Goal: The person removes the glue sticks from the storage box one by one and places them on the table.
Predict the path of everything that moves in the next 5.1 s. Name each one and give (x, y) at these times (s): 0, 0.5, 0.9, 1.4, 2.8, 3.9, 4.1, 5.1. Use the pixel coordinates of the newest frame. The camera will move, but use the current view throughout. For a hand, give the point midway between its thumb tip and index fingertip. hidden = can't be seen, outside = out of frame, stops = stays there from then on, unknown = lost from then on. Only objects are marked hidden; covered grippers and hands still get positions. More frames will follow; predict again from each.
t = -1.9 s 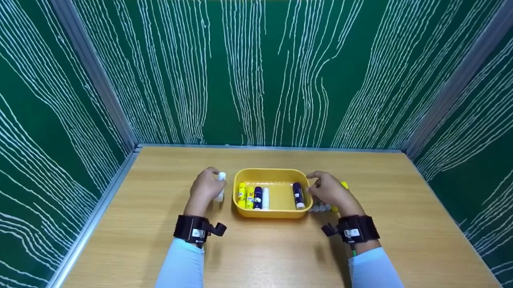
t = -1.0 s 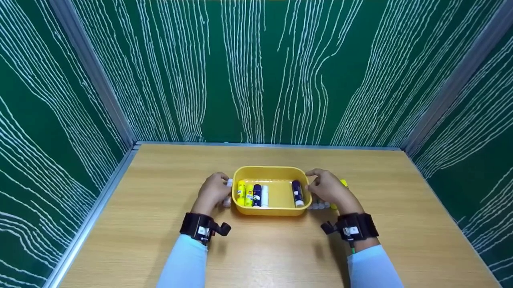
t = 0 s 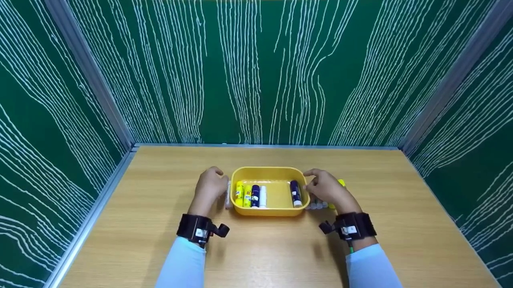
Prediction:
dark blue glue stick: (296, 194) (296, 194) (296, 194) (296, 194) (297, 192) (248, 172) (243, 173) (221, 173)
left hand: (236, 173) (264, 172) (289, 180) (305, 187) (308, 191) (260, 165) (256, 166) (231, 165)

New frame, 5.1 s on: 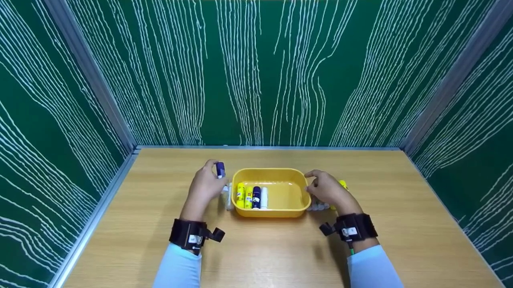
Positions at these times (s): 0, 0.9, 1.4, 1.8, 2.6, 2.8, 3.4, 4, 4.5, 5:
dark blue glue stick: (222, 175) (217, 191) (225, 195) stops
left hand: (232, 167) (228, 181) (235, 185) (236, 186) (235, 185) (233, 180) (250, 168) (280, 184) (278, 191) (281, 194)

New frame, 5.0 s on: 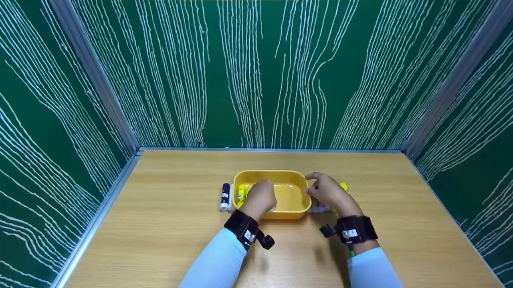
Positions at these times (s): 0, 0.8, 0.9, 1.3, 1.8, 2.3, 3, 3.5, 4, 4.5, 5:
white glue stick: hidden (270, 193) (267, 190) (256, 180) (237, 179) (218, 186) (217, 197) stops
left hand: (281, 196) (282, 182) (279, 179) (267, 171) (249, 168) (230, 174) (228, 186) (229, 187) (227, 188) (236, 177) (259, 181)

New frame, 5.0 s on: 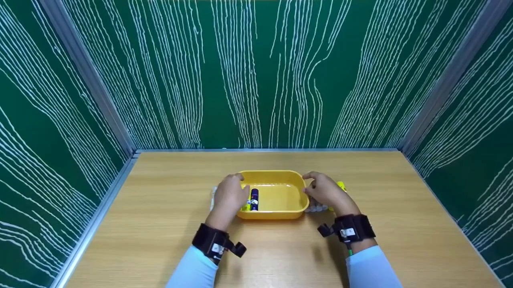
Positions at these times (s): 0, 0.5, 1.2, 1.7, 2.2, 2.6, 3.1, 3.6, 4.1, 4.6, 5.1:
dark blue glue stick: (254, 199) (254, 199) (264, 195) (265, 196) (263, 194) (247, 180) (222, 176) (210, 186) (208, 196) stops
left hand: (257, 181) (267, 197) (271, 198) (274, 197) (275, 189) (258, 173) (232, 166) (219, 176) (218, 186) (218, 191) (226, 180)

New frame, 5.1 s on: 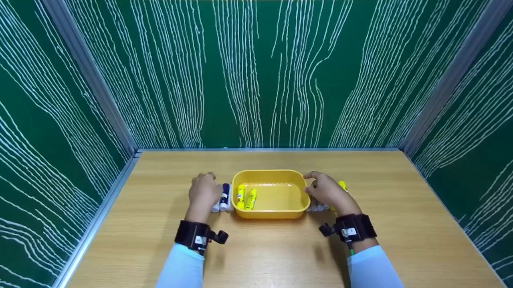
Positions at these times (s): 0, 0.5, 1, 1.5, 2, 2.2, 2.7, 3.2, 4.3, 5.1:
yellow glue stick: (251, 198) (251, 198) (253, 197) (255, 196) (256, 195) (258, 195) (259, 195) (252, 189) (206, 185) (202, 198)
left hand: (228, 179) (262, 181) (267, 183) (266, 188) (266, 196) (268, 197) (269, 193) (264, 179) (218, 174) (212, 188)

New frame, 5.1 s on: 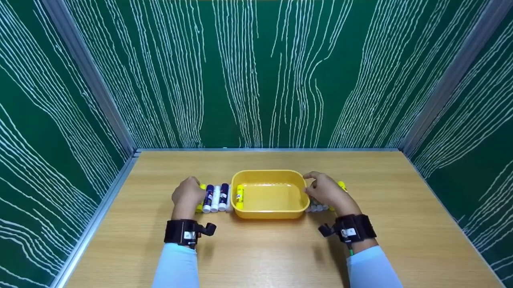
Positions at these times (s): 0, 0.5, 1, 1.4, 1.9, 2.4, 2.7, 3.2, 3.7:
yellow glue stick: (240, 196) (240, 196) (240, 196) (244, 196) (250, 196) (256, 197) (257, 195) (252, 181) (215, 175)
left hand: (211, 188) (212, 186) (237, 179) (259, 187) (263, 188) (263, 194) (265, 195) (261, 177) (225, 169)

